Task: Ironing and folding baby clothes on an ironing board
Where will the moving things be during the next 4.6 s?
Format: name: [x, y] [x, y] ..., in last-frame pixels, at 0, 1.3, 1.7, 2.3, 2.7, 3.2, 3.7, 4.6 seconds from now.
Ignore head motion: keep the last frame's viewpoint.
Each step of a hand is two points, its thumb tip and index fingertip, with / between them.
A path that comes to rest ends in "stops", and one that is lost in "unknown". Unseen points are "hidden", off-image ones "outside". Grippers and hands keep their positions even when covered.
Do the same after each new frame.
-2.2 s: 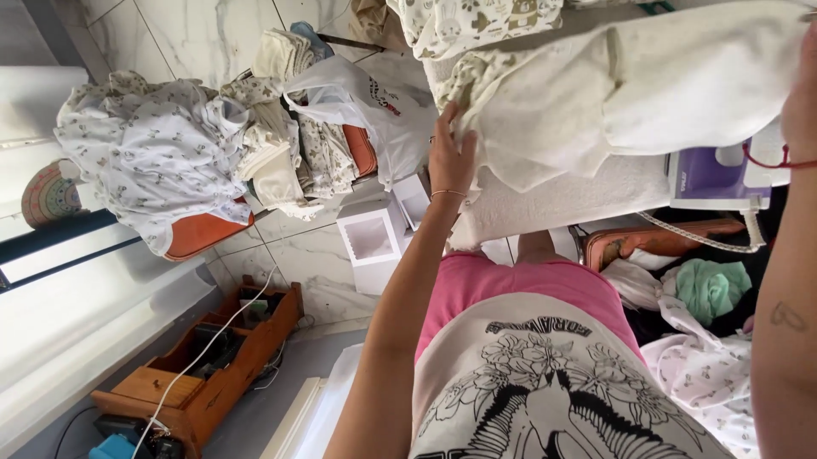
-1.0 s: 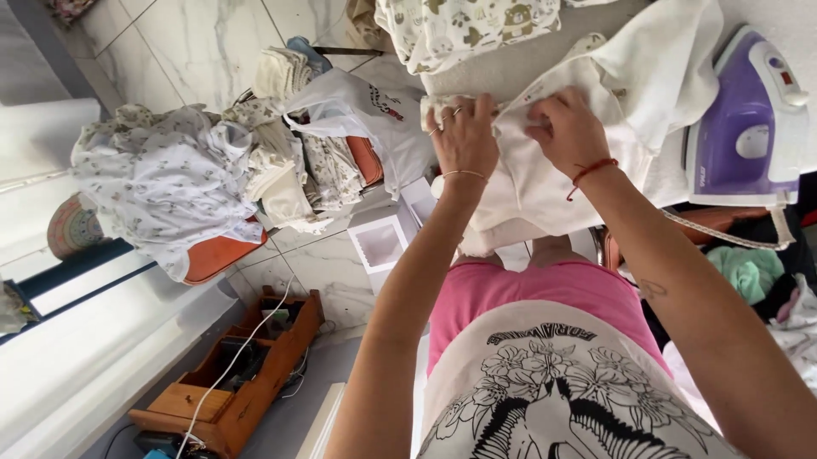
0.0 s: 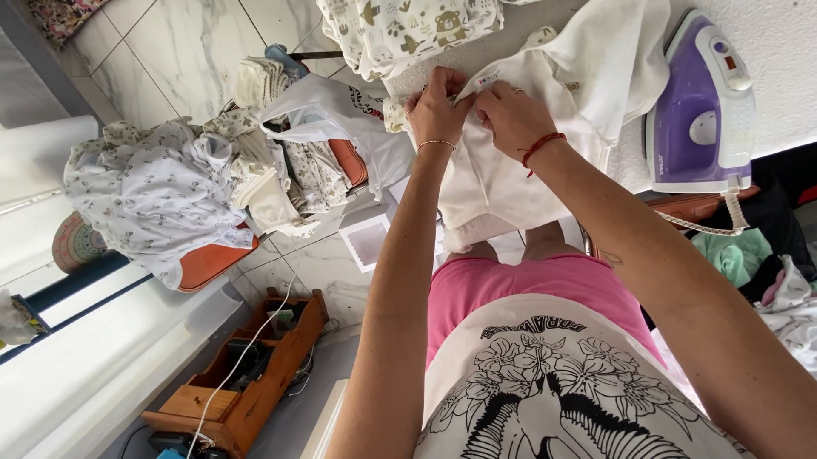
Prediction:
cream printed baby bodysuit: [530, 121] [548, 115] [525, 108] [492, 117] [492, 117] [498, 111] [492, 126] [520, 113]
purple and white iron: [700, 112] [700, 112] [700, 112] [520, 162] [518, 185] [462, 182] [608, 208] [705, 118]
left hand: [471, 99]/[460, 86] [475, 128]/[440, 118] [443, 114]/[438, 93] [422, 153]/[376, 118] [419, 178]/[381, 149] [408, 193]/[399, 196] [432, 217]/[421, 197] [449, 109]/[440, 93]

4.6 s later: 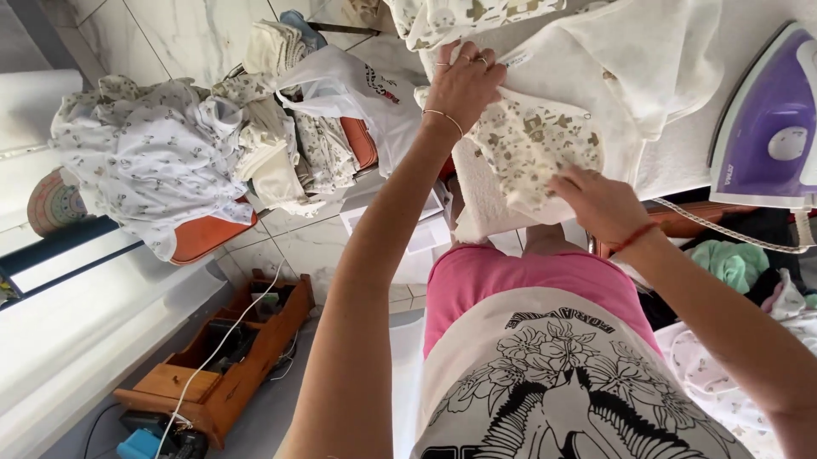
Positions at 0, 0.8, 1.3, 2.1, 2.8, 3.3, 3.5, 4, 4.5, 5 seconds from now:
cream printed baby bodysuit: [568, 108] [580, 111] [571, 108] [563, 99] [570, 92] [566, 97] [569, 99] [577, 93] [577, 115] [577, 106]
purple and white iron: [772, 128] [772, 128] [772, 128] [508, 160] [512, 141] [551, 155] [551, 131] [603, 174] [788, 122] [788, 122]
left hand: [495, 96]/[490, 79] [497, 87]/[483, 67] [533, 196]/[528, 184] [451, 109]/[438, 113] [439, 109]/[435, 114] [436, 111]/[434, 116] [435, 110]/[432, 115] [463, 102]/[463, 102] [576, 97]/[569, 86] [577, 105]/[571, 96]
right hand: [581, 197]/[552, 188] [626, 136]/[637, 125] [587, 198]/[588, 187] [504, 170]/[503, 130] [491, 146]/[500, 108] [524, 172]/[521, 141] [528, 145]/[533, 111] [583, 173]/[585, 128] [795, 101]/outside [617, 55]/[614, 53]

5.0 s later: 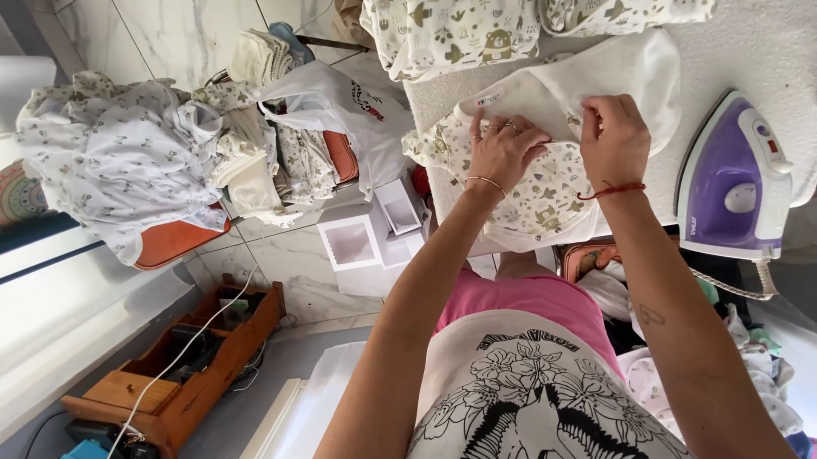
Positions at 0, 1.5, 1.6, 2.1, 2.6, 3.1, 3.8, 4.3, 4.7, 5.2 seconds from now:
cream printed baby bodysuit: [549, 147] [541, 144] [537, 144] [534, 143] [526, 140] [519, 136] [520, 133] [518, 127] [513, 129] [521, 130]
left hand: [548, 147]/[543, 139] [556, 114]/[563, 106] [556, 113]/[562, 101] [447, 120]/[434, 108] [487, 216]/[502, 214] [524, 228]/[510, 227] [516, 217]/[511, 224] [517, 219]/[509, 220] [515, 225]/[507, 225] [511, 230]/[503, 228]
right hand: [584, 107]/[582, 105] [589, 114]/[577, 118] [586, 108]/[582, 106] [609, 77]/[604, 72] [558, 243]/[551, 234] [537, 210]/[541, 204] [537, 213]/[544, 204] [538, 209]/[545, 202] [538, 210]/[543, 202] [518, 214]/[524, 208]

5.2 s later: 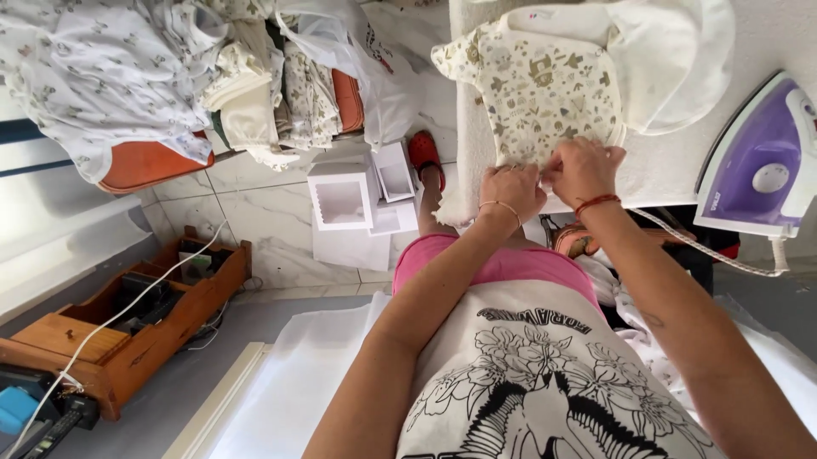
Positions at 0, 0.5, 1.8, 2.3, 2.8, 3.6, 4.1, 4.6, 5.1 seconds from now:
cream printed baby bodysuit: [568, 83] [571, 91] [576, 109] [567, 83] [557, 88] [564, 81] [570, 90] [596, 93] [556, 116]
left hand: [539, 189]/[530, 187] [527, 161]/[510, 170] [569, 34]/[611, 2] [461, 117]/[473, 108] [495, 112]/[489, 95] [456, 63]/[444, 41] [451, 85]/[438, 84] [425, 170]/[422, 202] [419, 186]/[412, 181]
right hand: [546, 175]/[554, 169] [702, 72]/[719, 71] [631, 119]/[642, 116] [512, 117]/[504, 100] [500, 107]/[508, 103] [496, 110]/[502, 93] [702, 25]/[722, 7] outside [714, 176]/[702, 176]

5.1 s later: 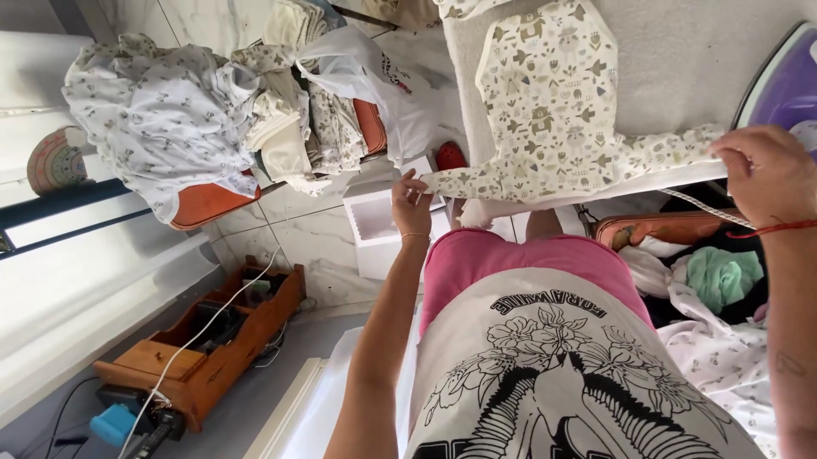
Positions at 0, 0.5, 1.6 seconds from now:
cream printed baby bodysuit: [549, 108] [549, 111] [553, 87]
left hand: [430, 194]/[422, 190] [458, 181]/[449, 183] [565, 200]/[568, 144]
right hand: [728, 143]/[714, 145] [693, 149]/[699, 164] [592, 153]/[598, 143]

